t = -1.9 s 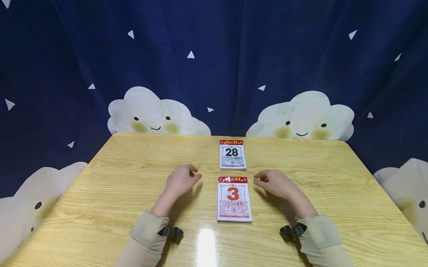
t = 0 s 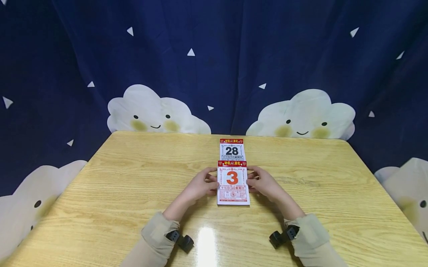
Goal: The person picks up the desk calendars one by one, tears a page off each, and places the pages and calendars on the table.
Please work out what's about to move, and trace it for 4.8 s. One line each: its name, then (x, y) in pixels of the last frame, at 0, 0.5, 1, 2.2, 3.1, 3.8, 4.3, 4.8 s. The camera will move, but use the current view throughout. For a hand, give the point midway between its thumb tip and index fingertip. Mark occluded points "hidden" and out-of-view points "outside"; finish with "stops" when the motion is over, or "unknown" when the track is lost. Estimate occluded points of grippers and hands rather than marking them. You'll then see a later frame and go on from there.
tear-off calendar pad (days 3/4): (233, 183) (233, 174) (232, 163) (233, 157) stops
calendar page with red 3: (233, 185) (233, 177) (232, 166) (233, 159) (232, 157) stops
left hand: (220, 176) (218, 167) (217, 156) (219, 151) stops
right hand: (248, 175) (247, 167) (249, 156) (242, 159) (230, 175) (232, 172) (233, 170) (235, 166)

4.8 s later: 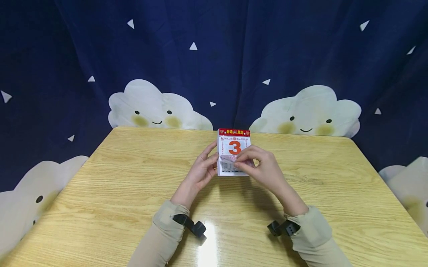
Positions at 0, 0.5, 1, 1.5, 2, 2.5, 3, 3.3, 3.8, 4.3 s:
tear-off calendar pad (days 3/4): (234, 152) (235, 152) (237, 154) (237, 155) (236, 155) (236, 155) (237, 156) (237, 156) (236, 158) (238, 160)
calendar page with red 3: (234, 152) (235, 151) (238, 148) (246, 144) (248, 144) (249, 143) (251, 143) stops
left hand: (220, 147) (220, 147) (222, 148) (222, 148) (222, 148) (221, 148) (224, 151) (224, 152) (224, 152) (226, 155)
right hand: (238, 164) (240, 162) (247, 149) (255, 140) (260, 136) (262, 136) (260, 133) (261, 133) (261, 131) (258, 130)

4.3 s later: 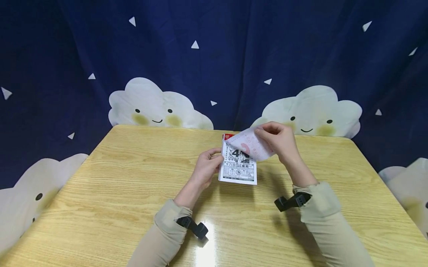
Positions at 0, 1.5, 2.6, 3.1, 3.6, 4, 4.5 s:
tear-off calendar pad (days 3/4): (239, 159) (220, 152) (224, 170) (228, 177) (230, 180) stops
calendar page with red 3: (254, 143) (276, 132) (281, 150) (279, 160) (271, 169) (265, 175) (259, 179)
left hand: (227, 155) (209, 150) (215, 164) (219, 170) (221, 173) (220, 175) (218, 178)
right hand: (259, 130) (296, 125) (291, 142) (285, 151) (275, 161) (270, 171) (264, 185)

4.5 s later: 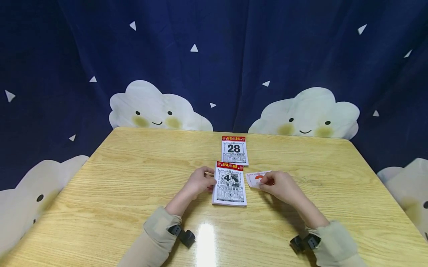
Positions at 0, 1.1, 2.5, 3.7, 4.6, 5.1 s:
calendar page with red 3: (258, 180) (262, 189) stops
left hand: (218, 179) (218, 184) (221, 156) (225, 152) (223, 148) (223, 148)
right hand: (262, 186) (257, 201) (252, 156) (247, 153) (247, 148) (249, 148)

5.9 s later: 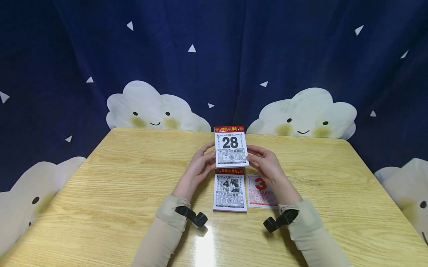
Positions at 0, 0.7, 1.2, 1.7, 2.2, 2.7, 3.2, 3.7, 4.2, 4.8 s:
calendar page with black 28: (231, 148) (232, 150) (232, 151) (232, 152) (232, 152) (232, 151) (232, 147) (239, 141) (242, 138) (247, 133)
right hand: (249, 151) (249, 152) (238, 164) (234, 169) (234, 166) (236, 165) (238, 158) (249, 139) (255, 131) (263, 129)

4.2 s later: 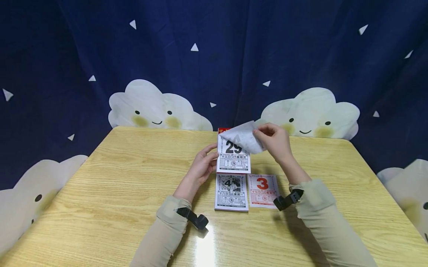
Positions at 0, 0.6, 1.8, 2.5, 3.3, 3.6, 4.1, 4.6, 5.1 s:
tear-off calendar pad (days 28/29): (234, 151) (230, 148) (225, 146) (223, 146) (224, 148) (224, 148) (225, 150) stops
calendar page with black 28: (244, 137) (249, 132) (270, 129) (268, 134) (263, 142) (257, 148) (253, 151) (253, 155) (254, 156)
left hand: (221, 149) (218, 147) (213, 147) (212, 145) (215, 145) (216, 146) (217, 146) stops
right hand: (257, 131) (265, 129) (287, 127) (285, 131) (272, 140) (266, 147) (261, 155) (256, 163) (253, 168)

